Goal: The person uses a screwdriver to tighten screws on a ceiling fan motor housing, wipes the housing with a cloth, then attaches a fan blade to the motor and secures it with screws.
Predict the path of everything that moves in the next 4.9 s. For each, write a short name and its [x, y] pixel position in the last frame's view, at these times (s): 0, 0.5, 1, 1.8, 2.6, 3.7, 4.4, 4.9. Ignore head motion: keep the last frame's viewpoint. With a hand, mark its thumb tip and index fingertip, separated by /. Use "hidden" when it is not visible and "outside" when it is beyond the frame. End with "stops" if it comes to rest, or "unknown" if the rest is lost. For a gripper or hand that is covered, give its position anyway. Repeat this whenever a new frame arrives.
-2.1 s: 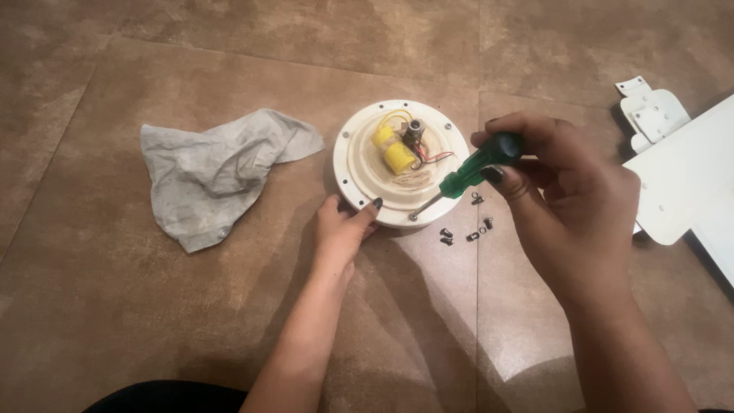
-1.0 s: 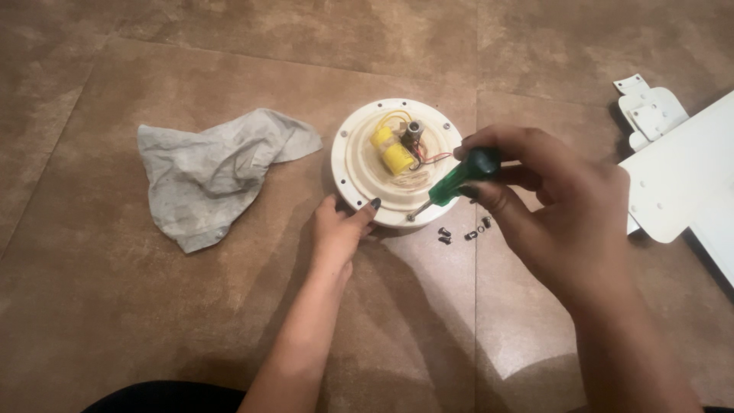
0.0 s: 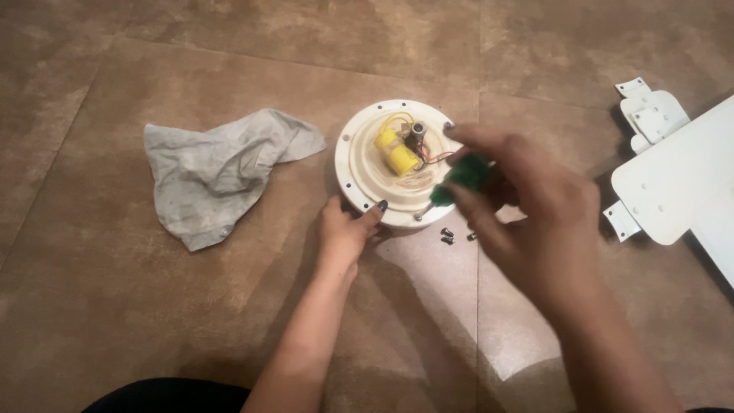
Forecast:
green-handled screwdriver: [455, 184] [459, 185] [457, 190] [471, 188] [461, 190] [462, 191] [466, 189] [478, 178]
right hand: [452, 171]/[452, 135] [481, 170]/[463, 150] [457, 170]/[480, 158] [502, 198]/[467, 139] [490, 179]/[468, 161] [469, 181]/[493, 154] [462, 177]/[504, 156] [491, 167]/[498, 136]

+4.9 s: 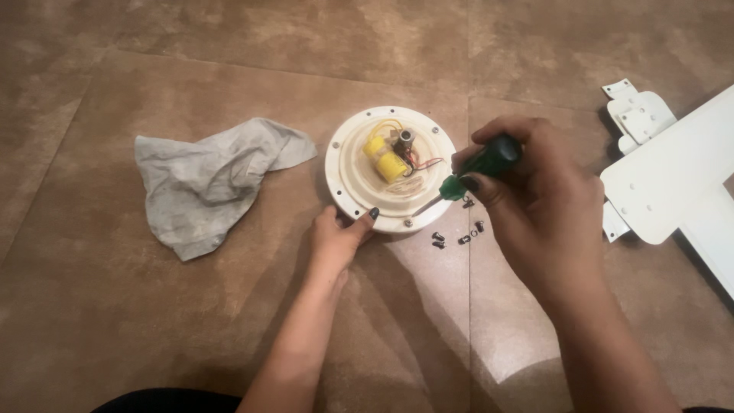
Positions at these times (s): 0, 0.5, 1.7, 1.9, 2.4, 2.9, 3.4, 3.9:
right hand: [475, 170]/[481, 140] [468, 170]/[483, 141] [466, 170]/[492, 146] [466, 171]/[490, 148] [466, 172]/[485, 129] [467, 171]/[482, 139] [468, 173]/[483, 141] [460, 179]/[468, 144]

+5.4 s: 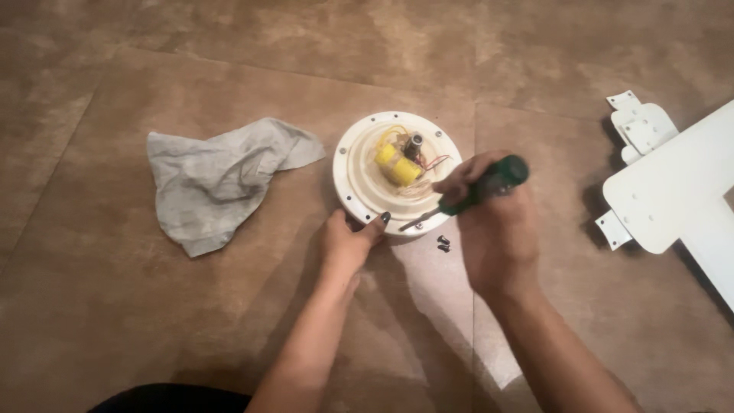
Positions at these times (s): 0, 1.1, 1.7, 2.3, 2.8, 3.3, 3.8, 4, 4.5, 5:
green-handled screwdriver: [464, 196] [473, 206] [467, 212] [466, 211] [480, 207] [474, 210] [470, 215] [473, 212] stops
right hand: [493, 186]/[476, 172] [525, 187]/[488, 210] [499, 202]/[472, 236] [509, 167]/[499, 208] [544, 160]/[515, 197] [483, 187]/[468, 228] [515, 172]/[511, 218] [518, 170]/[513, 217] [545, 157]/[521, 196] [552, 162]/[514, 199]

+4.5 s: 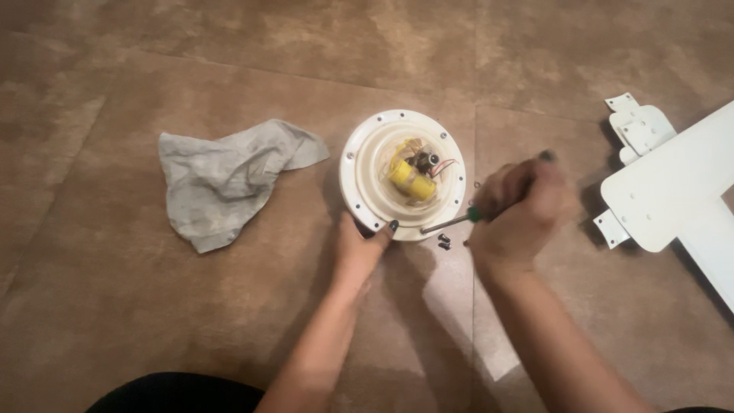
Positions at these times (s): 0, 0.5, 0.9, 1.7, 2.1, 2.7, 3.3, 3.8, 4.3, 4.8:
green-handled screwdriver: [483, 210] [482, 211] [485, 208] [479, 200] [477, 202] [474, 206] [474, 213] [467, 201] [477, 205] [485, 203]
right hand: [548, 157]/[524, 196] [555, 163]/[517, 198] [553, 167]/[531, 204] [540, 146]/[518, 187] [538, 148]/[520, 190] [534, 160]/[515, 200] [538, 175]/[515, 215] [515, 143]/[501, 186] [540, 157]/[518, 193] [558, 162]/[531, 189]

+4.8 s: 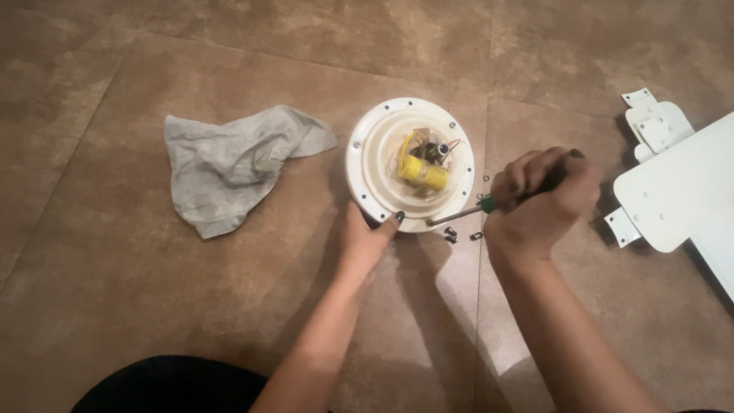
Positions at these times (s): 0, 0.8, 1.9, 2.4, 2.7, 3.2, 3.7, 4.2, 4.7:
green-handled screwdriver: [498, 198] [484, 207] [486, 198] [487, 194] [473, 197] [537, 204] [509, 197] [489, 196] [491, 203]
left hand: [396, 217]/[374, 204] [391, 213]/[377, 204] [392, 219]/[372, 207] [398, 221]/[374, 211] [395, 218]/[373, 206] [371, 214]/[353, 198] [395, 216]/[339, 155] [400, 226]/[335, 157] [398, 223]/[335, 158]
right hand: [575, 157]/[546, 184] [547, 170]/[519, 214] [551, 150]/[528, 179] [552, 148]/[528, 178] [522, 161]/[493, 192] [547, 136]/[529, 160] [478, 161]/[477, 162] [472, 188]/[468, 163] [466, 198]/[471, 196]

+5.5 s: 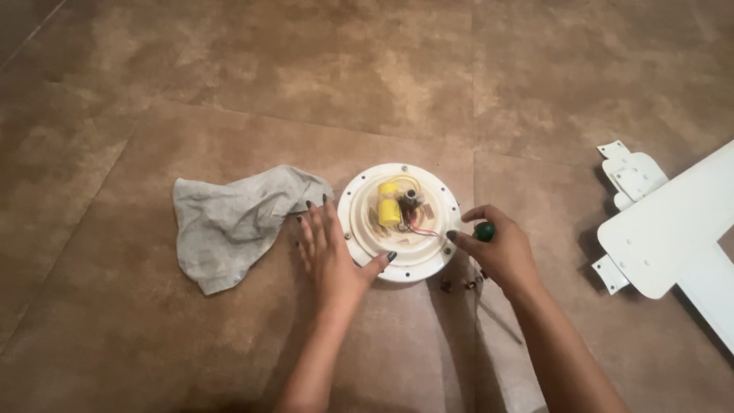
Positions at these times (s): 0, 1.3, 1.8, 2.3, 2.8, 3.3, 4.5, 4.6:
green-handled screwdriver: [484, 243] [493, 256] [493, 261] [493, 252] [489, 254] [515, 239] [495, 253] [496, 253]
left hand: [386, 257]/[325, 201] [400, 267]/[347, 207] [381, 253]/[339, 200] [396, 270]/[332, 197] [393, 272]/[345, 212] [401, 266]/[340, 203] [409, 277]/[365, 209] [410, 277]/[366, 210]
right hand: [457, 239]/[470, 225] [475, 255]/[459, 209] [464, 268]/[459, 219] [474, 245]/[466, 196] [468, 253]/[458, 214] [502, 247]/[501, 230] [484, 258]/[489, 246] [485, 258]/[488, 247]

